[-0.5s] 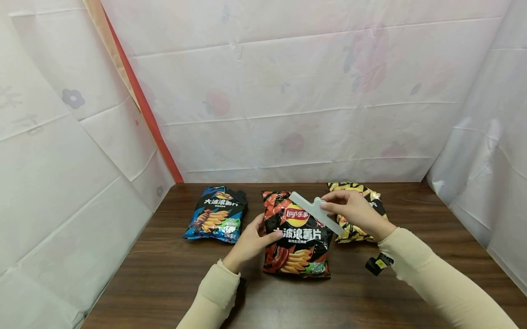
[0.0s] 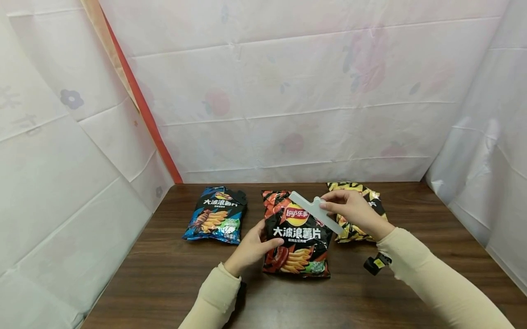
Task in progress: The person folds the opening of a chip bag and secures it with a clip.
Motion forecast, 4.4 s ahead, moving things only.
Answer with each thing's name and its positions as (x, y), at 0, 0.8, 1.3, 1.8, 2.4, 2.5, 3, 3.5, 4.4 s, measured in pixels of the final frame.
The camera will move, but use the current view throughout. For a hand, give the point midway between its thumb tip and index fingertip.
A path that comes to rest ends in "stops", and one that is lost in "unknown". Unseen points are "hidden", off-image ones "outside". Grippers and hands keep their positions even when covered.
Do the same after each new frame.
red and black chip bag: (296, 236) (296, 235) (296, 236) (296, 236) (296, 236) (295, 236) (295, 235) (295, 230) (294, 220)
white bag clip: (316, 211) (316, 211) (317, 211) (316, 211) (316, 211) (316, 211) (314, 208) (313, 205) (311, 196)
left hand: (276, 228) (275, 226) (275, 225) (275, 225) (275, 225) (275, 225) (273, 223) (272, 221) (266, 216)
right hand: (314, 204) (315, 204) (326, 206) (326, 223) (313, 240) (313, 241) (312, 239) (312, 235) (309, 223)

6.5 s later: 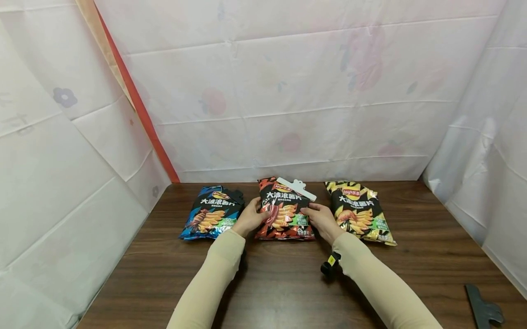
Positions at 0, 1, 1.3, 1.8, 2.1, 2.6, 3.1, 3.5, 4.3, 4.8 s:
left hand: (259, 205) (258, 203) (259, 204) (257, 198) (265, 192) (286, 194) (312, 205) (326, 213) (334, 218) (333, 219)
right hand: (299, 207) (299, 207) (299, 206) (307, 201) (317, 193) (352, 187) (377, 195) (379, 200) (375, 207) (374, 209)

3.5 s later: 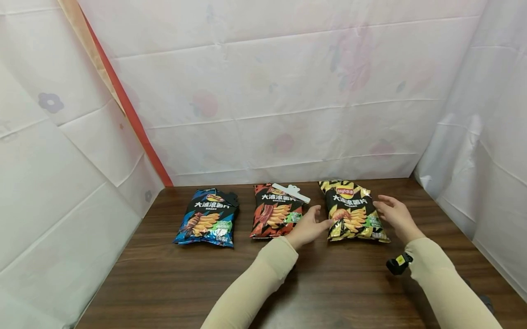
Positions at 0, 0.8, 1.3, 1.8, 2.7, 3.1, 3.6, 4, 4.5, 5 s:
yellow and black chip bag: (352, 211) (352, 211) (351, 211) (350, 211) (348, 214) (347, 216) (342, 219) (334, 220) (323, 222) (316, 225)
left hand: (321, 213) (328, 217) (328, 218) (328, 220) (323, 221) (322, 224) (316, 227) (309, 228) (299, 230) (290, 232)
right hand: (372, 198) (368, 205) (367, 207) (368, 207) (364, 210) (363, 212) (357, 214) (350, 216) (340, 216) (332, 219)

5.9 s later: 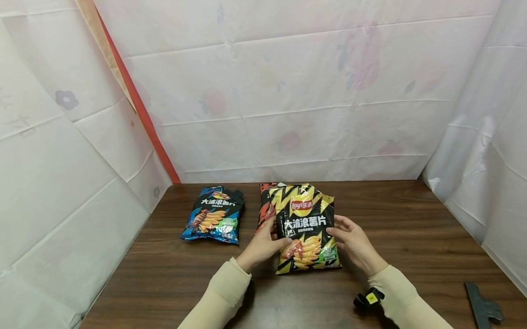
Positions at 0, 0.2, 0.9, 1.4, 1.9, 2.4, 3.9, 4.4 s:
right hand: (323, 223) (320, 224) (318, 228) (321, 219) (321, 210) stops

